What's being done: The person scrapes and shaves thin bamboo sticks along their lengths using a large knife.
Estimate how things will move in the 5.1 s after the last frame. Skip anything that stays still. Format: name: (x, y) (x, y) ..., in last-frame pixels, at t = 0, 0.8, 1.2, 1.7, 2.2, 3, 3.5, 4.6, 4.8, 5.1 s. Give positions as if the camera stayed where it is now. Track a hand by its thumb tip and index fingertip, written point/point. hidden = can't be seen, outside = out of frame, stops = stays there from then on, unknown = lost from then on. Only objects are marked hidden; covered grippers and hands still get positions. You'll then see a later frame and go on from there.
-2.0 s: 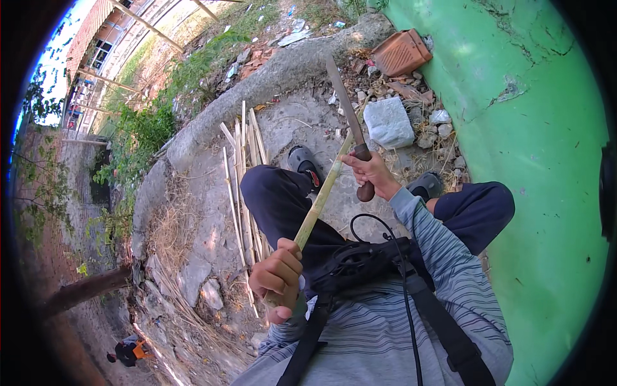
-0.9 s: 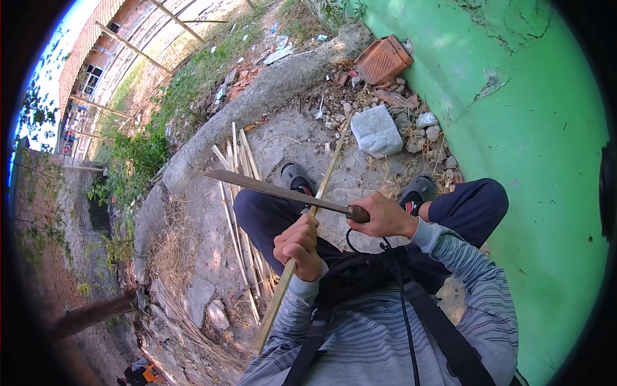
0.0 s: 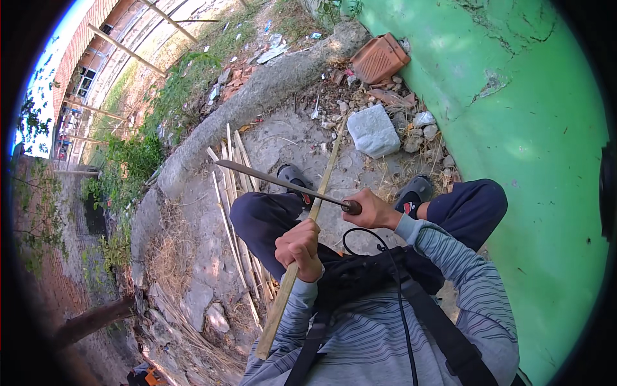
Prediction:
large knife with dark wooden handle: (292, 186) (302, 166) (335, 150) (292, 215) (298, 197) (298, 175) (284, 185) (290, 166) (281, 173) (278, 172)
long thin bamboo stick: (315, 207) (309, 206) (307, 211) (326, 232) (329, 228) (315, 216) (303, 214) (293, 211) (287, 211) (276, 218)
left hand: (292, 248)/(306, 255) (275, 247)/(296, 258) (283, 246)/(299, 255) (347, 279)/(323, 275) (348, 274)/(325, 273) (320, 263)/(312, 265) (282, 265)/(302, 260) (243, 259)/(282, 257) (230, 256)/(269, 256) (253, 247)/(269, 250)
right hand: (344, 217)/(351, 213) (340, 197)/(347, 195) (349, 178)/(357, 179) (357, 238)/(363, 230) (355, 227)/(363, 223) (343, 208)/(353, 207) (339, 218)/(346, 214) (329, 204)/(337, 201) (322, 206)/(327, 204) (323, 202)/(328, 197)

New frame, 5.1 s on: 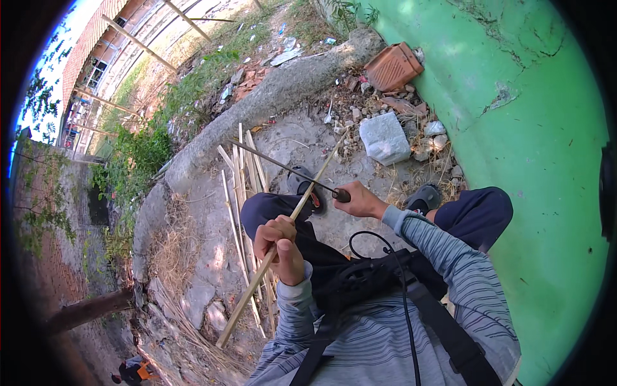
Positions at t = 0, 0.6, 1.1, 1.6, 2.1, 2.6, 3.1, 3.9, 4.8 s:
large knife with dark wooden handle: (292, 172) (297, 177) (306, 167) (305, 170) (328, 164) (329, 197) (332, 210) (340, 197) (348, 184)
long thin bamboo stick: (294, 215) (314, 209) (312, 209) (312, 209) (300, 224) (325, 255) (338, 262) (332, 271) (301, 262)
left hand: (270, 242)/(284, 247) (292, 231)/(305, 241) (281, 234)/(301, 247) (289, 237)/(303, 246) (252, 263)/(283, 269) (246, 308)/(287, 310) (272, 322)/(312, 320) (276, 335)/(311, 325) (230, 299)/(270, 304)
right hand: (335, 204)/(340, 200) (344, 208)/(350, 204) (344, 204)/(350, 202) (346, 204)/(353, 201) (349, 200)/(362, 199) (365, 237)/(375, 231) (375, 245)/(381, 239) (371, 234)/(377, 230) (367, 224)/(372, 221)

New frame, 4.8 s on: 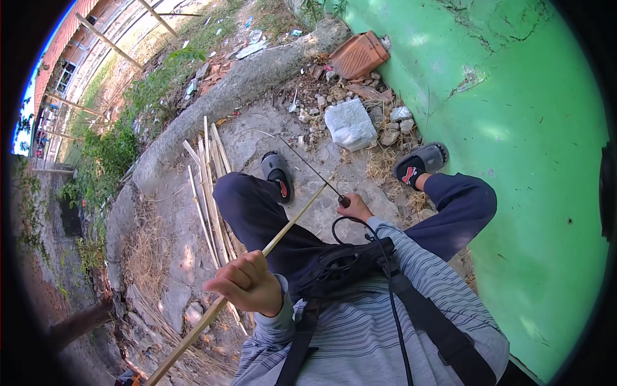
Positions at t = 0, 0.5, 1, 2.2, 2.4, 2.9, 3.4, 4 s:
large knife with dark wooden handle: (315, 171) (325, 169) (317, 169) (312, 182) (305, 196) (312, 184) (323, 168) (317, 170)
long thin bamboo stick: (273, 243) (277, 235) (278, 238) (311, 239) (315, 243) (316, 243) (298, 243) (292, 239)
left hand: (203, 288)/(245, 292) (193, 283)/(239, 289) (199, 289)/(244, 294) (265, 321)/(284, 306) (278, 328)/(288, 310) (272, 329)/(292, 310) (226, 310)/(266, 305) (221, 304)/(262, 301)
right hand: (337, 209)/(342, 207) (346, 205)/(352, 203) (340, 206)/(345, 204) (348, 216)/(352, 212) (349, 223)/(352, 219) (345, 219)/(350, 214) (343, 207)/(348, 206) (342, 207)/(348, 205)

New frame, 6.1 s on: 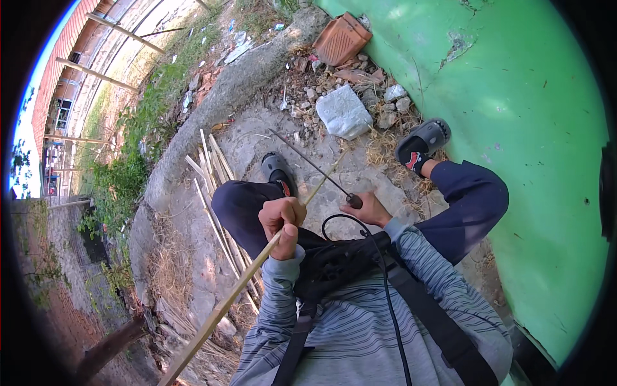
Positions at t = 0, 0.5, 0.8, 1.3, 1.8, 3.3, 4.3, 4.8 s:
large knife with dark wooden handle: (317, 168) (315, 171) (312, 176) (305, 190) (314, 171) (321, 164) (312, 163) (341, 161)
long thin bamboo stick: (291, 218) (306, 237) (299, 231) (302, 236) (305, 233) (310, 232) (278, 228) (280, 225)
left hand: (286, 227)/(285, 226) (332, 250)/(303, 243) (302, 245)/(300, 243) (328, 253)/(300, 245) (328, 246)/(305, 245) (329, 247)/(307, 247) (281, 239)/(277, 245) (287, 239)/(277, 241)
right hand: (343, 206)/(355, 205) (351, 210)/(357, 207) (351, 212)/(357, 209) (352, 217)/(355, 212) (350, 208)/(354, 205) (349, 203)/(355, 201) (344, 195)/(350, 193) (352, 187)/(358, 187)

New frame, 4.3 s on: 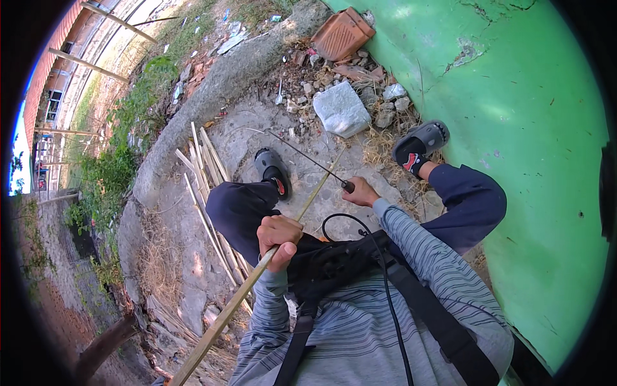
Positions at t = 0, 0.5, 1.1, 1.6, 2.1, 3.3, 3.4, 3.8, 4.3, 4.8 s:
large knife with dark wooden handle: (311, 160) (340, 159) (342, 158) (338, 155) (330, 136) (364, 132) (364, 135) (361, 136) (324, 154) (302, 158)
long thin bamboo stick: (285, 235) (287, 232) (286, 221) (303, 215) (288, 242) (300, 220) (303, 221) (310, 214) (317, 219) (299, 220)
left hand: (291, 248)/(283, 251) (296, 248)/(283, 247) (288, 228)/(286, 231) (296, 209)/(303, 220) (247, 314)/(262, 287) (320, 220)/(323, 206) (319, 221)/(323, 206) (330, 213)/(315, 206) (327, 206)/(325, 211) (291, 206)/(306, 215)
right hand: (343, 194)/(349, 192) (351, 186)/(357, 186) (356, 185)/(361, 182) (353, 186)/(359, 184) (348, 178)/(354, 176) (374, 187)/(379, 191) (374, 190)/(379, 194) (371, 187)/(378, 191) (355, 195)/(363, 194) (342, 196)/(348, 193)

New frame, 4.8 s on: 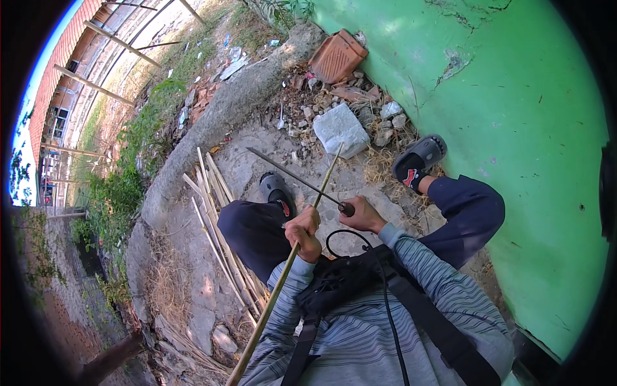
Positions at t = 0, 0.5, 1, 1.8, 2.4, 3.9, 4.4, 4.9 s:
large knife with dark wooden handle: (303, 181) (315, 163) (321, 160) (332, 168) (321, 164) (347, 160) (340, 153) (336, 166)
long thin bamboo stick: (300, 239) (304, 239) (307, 239) (311, 244) (314, 245) (311, 237) (308, 237) (304, 235)
left hand: (291, 227)/(307, 235) (293, 228)/(309, 237) (296, 229)/(310, 240) (307, 230)/(315, 243) (314, 230)/(316, 244) (302, 225)/(314, 239) (304, 227)/(313, 241) (308, 224)/(311, 209)
right hand: (343, 215)/(349, 212) (344, 201)/(350, 198) (347, 192)/(354, 191) (349, 196)/(354, 193) (352, 200)/(357, 195) (355, 188)/(360, 184) (357, 186)/(365, 183) (349, 195)/(356, 193)

